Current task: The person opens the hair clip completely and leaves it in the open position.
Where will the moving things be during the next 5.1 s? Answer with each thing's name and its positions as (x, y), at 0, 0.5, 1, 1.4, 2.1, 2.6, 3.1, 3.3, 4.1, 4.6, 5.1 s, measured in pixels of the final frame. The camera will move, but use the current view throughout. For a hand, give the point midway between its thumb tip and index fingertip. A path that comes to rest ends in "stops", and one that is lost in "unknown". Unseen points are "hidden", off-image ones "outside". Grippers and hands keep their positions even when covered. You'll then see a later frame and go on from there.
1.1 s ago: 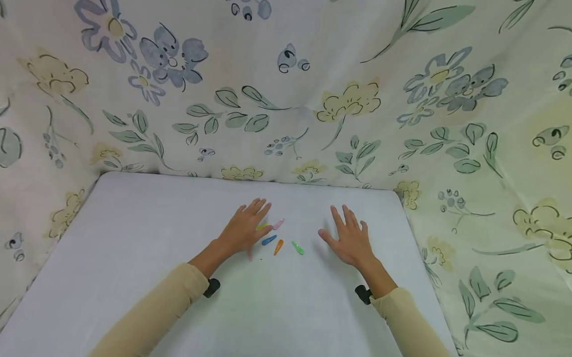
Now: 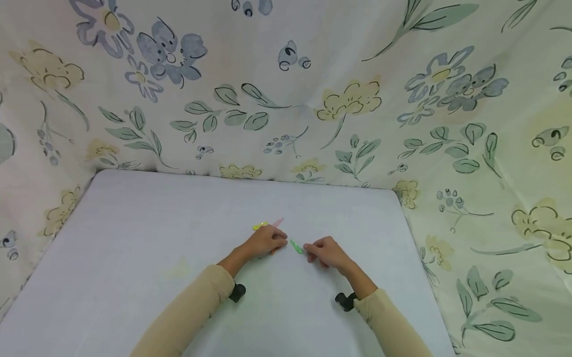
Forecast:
green hair clip: (297, 247) (297, 247) (296, 246) (295, 247) (295, 246) (295, 244) (296, 238) stops
right hand: (306, 254) (302, 256) (301, 255) (299, 256) (299, 254) (300, 249) (301, 242) stops

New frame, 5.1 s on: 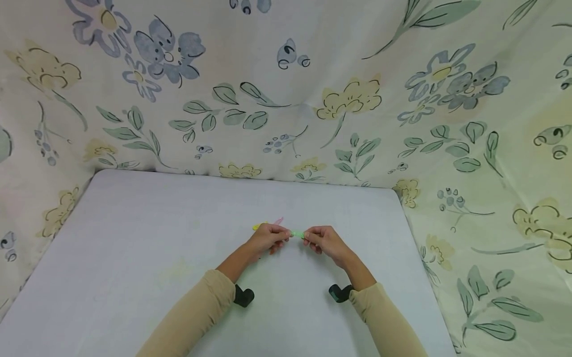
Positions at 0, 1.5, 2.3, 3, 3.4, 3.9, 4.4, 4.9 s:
green hair clip: (298, 234) (308, 239) (311, 241) hidden hidden (317, 244) stops
left hand: (291, 236) (277, 235) (269, 239) (268, 241) (268, 246) stops
right hand: (303, 238) (313, 242) (311, 233) (293, 237) (284, 241) (279, 242) stops

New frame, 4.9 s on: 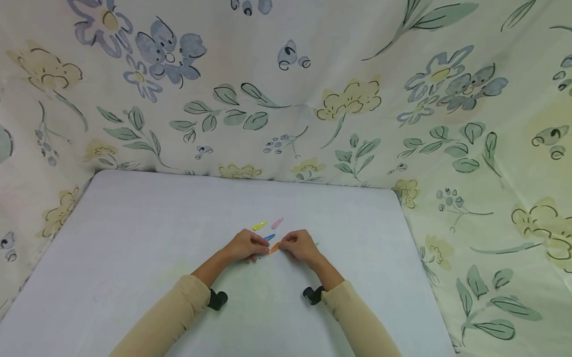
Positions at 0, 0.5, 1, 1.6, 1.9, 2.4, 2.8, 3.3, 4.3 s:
left hand: (268, 250) (269, 250) (268, 247) (269, 245) (269, 242) (270, 241) (271, 240) (274, 239) (266, 230)

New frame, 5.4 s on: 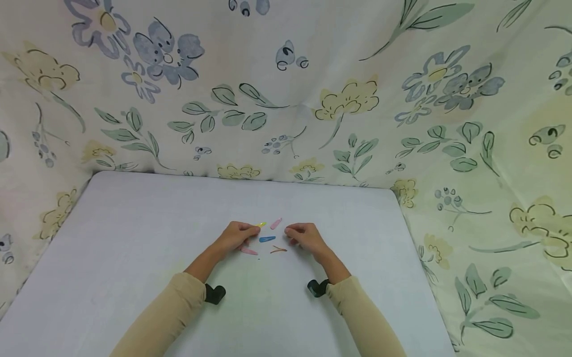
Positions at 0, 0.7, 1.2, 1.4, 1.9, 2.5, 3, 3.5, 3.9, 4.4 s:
blue hair clip: (266, 239) (266, 239) (267, 239) (267, 239) (266, 237) (268, 235) (269, 233) (270, 231) stops
right hand: (284, 231) (276, 238) (275, 239) (276, 239) (274, 238) (276, 237) (276, 235) (277, 235) stops

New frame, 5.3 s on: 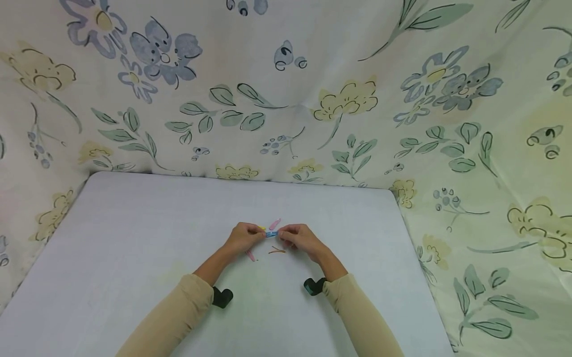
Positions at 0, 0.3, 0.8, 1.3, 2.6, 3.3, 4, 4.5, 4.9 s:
left hand: (264, 236) (263, 240) (262, 243) (263, 234) (266, 229) (268, 227) (268, 223) stops
right hand: (278, 235) (278, 238) (280, 236) (283, 227) stops

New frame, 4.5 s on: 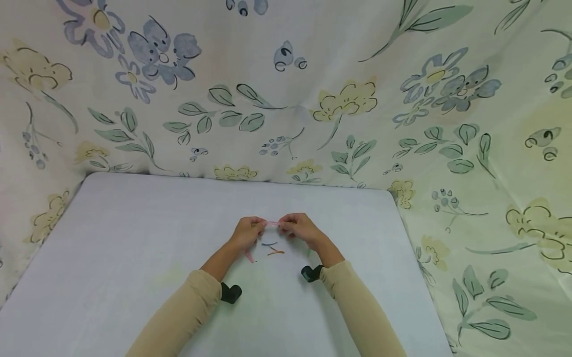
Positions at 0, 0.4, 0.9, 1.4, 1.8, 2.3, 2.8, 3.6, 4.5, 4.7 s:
left hand: (266, 224) (266, 224) (267, 223) (267, 224) (267, 225) (266, 228) (259, 223) (245, 224) (248, 228) (248, 229)
right hand: (278, 225) (279, 225) (279, 225) (279, 227) (280, 226) (282, 227) (282, 229) (272, 224) (267, 232) (266, 232)

